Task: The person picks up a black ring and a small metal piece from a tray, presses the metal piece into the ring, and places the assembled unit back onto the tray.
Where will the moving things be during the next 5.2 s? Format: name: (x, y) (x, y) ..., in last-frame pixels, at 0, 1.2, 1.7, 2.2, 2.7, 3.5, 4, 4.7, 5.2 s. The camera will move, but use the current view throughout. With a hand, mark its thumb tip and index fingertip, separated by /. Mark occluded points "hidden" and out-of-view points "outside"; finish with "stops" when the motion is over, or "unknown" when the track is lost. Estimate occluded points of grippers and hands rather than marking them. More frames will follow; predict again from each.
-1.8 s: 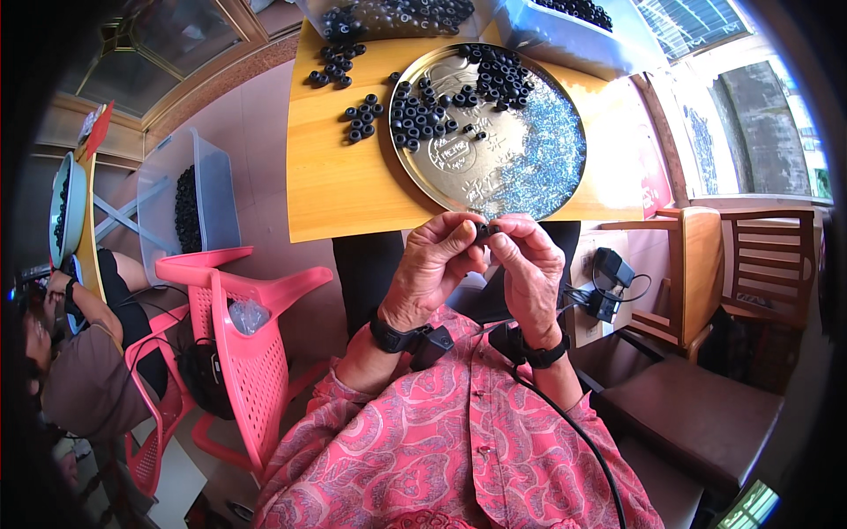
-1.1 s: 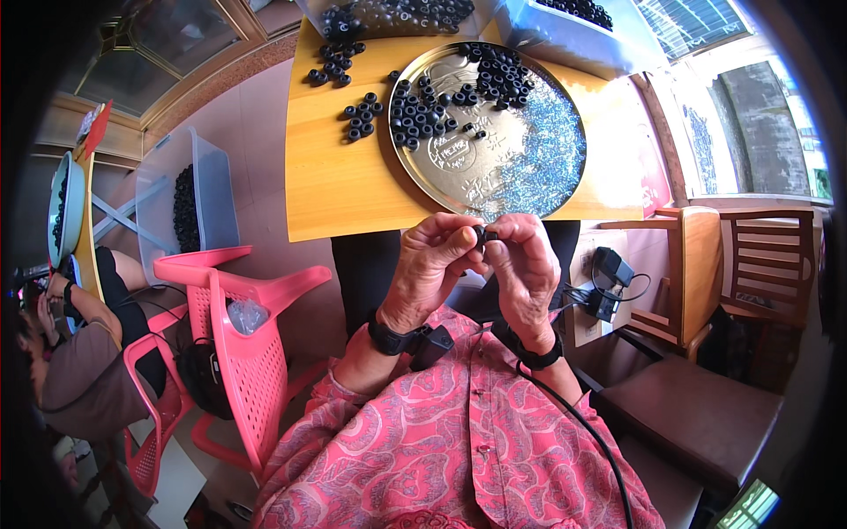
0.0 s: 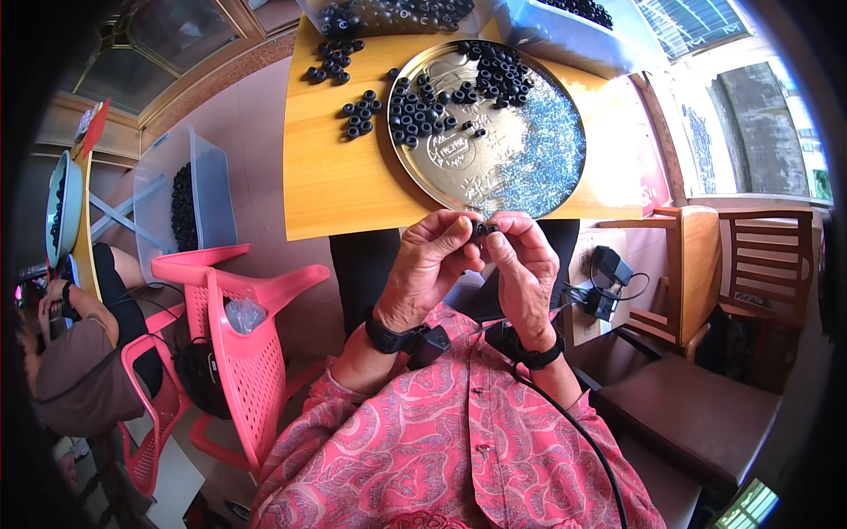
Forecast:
black ring: (479, 230) (473, 238) (469, 240) (468, 243) (468, 247) (467, 250) stops
left hand: (458, 223)/(473, 217) (455, 230)/(467, 221) (454, 234)/(466, 228) (457, 237)/(463, 234) (454, 241)/(463, 237) (452, 246)/(461, 240) stops
right hand: (496, 236)/(495, 225) (482, 245)/(489, 233) (478, 252)/(488, 238) (476, 261)/(484, 242) (474, 264)/(480, 249) (476, 263)/(482, 246) (475, 263)/(483, 249) (470, 267)/(476, 255) (467, 266)/(467, 253)

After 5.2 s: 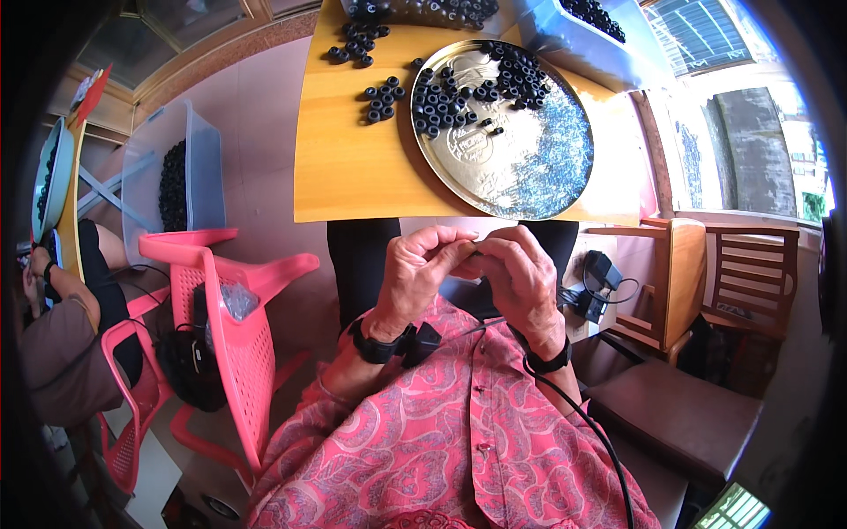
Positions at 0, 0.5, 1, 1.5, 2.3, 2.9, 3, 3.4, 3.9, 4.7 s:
black ring: (476, 246) hidden hidden hidden (443, 241) (461, 248) (464, 249) (475, 253) (479, 255) (481, 261)
left hand: (468, 243)/(475, 236) (468, 255)/(473, 243) (464, 256)/(470, 245) (471, 264)/(478, 261) (424, 224)/(455, 228) (458, 243)/(467, 235) (461, 246)/(467, 242) (469, 250)/(476, 245) (472, 259)/(474, 242) (478, 269)/(476, 252)
right hand: (481, 259)/(484, 246) (472, 268)/(478, 252) (471, 269)/(483, 260) (475, 278)/(491, 271) (464, 262)/(480, 244) (467, 265)/(468, 244) (469, 267)/(472, 247) (480, 264)/(486, 247) (483, 266)/(496, 250) (481, 275)/(498, 258)

